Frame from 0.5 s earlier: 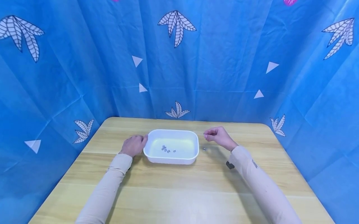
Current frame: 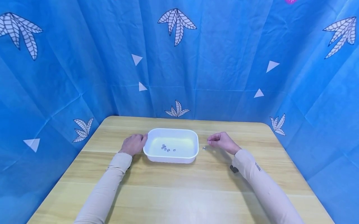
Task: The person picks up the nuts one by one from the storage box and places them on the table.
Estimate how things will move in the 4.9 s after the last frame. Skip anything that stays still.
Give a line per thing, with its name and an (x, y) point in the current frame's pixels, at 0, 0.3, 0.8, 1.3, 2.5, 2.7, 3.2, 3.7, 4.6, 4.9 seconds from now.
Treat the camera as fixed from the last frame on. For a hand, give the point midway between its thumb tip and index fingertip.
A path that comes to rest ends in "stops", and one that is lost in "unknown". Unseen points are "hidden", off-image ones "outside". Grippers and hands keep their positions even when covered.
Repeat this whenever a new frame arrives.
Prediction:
right hand: (206, 142) (206, 145) (208, 148) (207, 149) (206, 150) (206, 149) (205, 149) (207, 136) (184, 122) (177, 122)

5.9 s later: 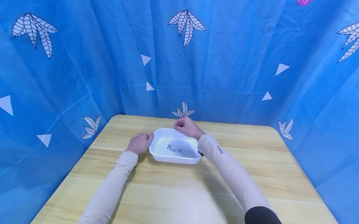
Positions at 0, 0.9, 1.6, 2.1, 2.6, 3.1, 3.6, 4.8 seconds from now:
right hand: (172, 128) (167, 134) (168, 148) (168, 150) (168, 151) (169, 149) (169, 149) (163, 143)

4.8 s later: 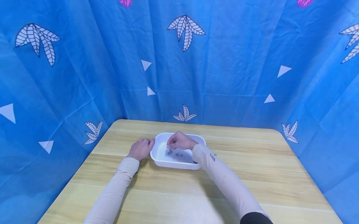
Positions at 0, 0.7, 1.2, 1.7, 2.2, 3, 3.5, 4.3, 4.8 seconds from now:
small metal nut: (168, 147) (167, 145) (168, 144) (169, 142) (170, 140) (185, 136) (191, 137) (201, 139) (208, 142)
right hand: (164, 147) (164, 145) (164, 143) (165, 141) (167, 139) (182, 135) (188, 136) (198, 138) (205, 141)

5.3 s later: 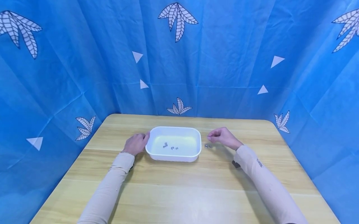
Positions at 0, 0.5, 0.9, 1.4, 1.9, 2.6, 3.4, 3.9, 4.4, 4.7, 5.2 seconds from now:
small metal nut: (209, 139) (211, 144) (212, 146) (212, 146) (213, 147) (217, 147) (213, 146) stops
right hand: (207, 139) (209, 144) (210, 146) (210, 147) (211, 148) (214, 148) (211, 147) (211, 148) (210, 132) (202, 125) (190, 124)

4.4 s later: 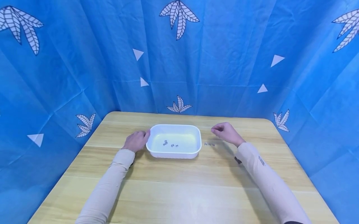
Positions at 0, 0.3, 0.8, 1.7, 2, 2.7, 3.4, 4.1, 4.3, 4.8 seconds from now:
right hand: (210, 131) (202, 123) (190, 122) (173, 122) (170, 122) (164, 125) (161, 132) (163, 139) stops

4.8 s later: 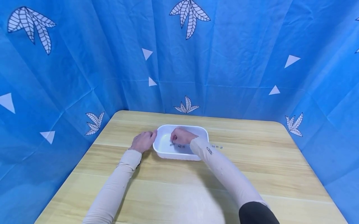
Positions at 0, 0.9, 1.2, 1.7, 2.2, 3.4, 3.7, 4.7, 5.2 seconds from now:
small metal nut: (173, 142) (172, 144) (173, 144) (173, 144) (173, 143) (168, 136) (168, 136) (172, 132) (177, 130)
right hand: (169, 142) (169, 144) (170, 145) (170, 144) (170, 145) (165, 138) (165, 137) (169, 133) (174, 131)

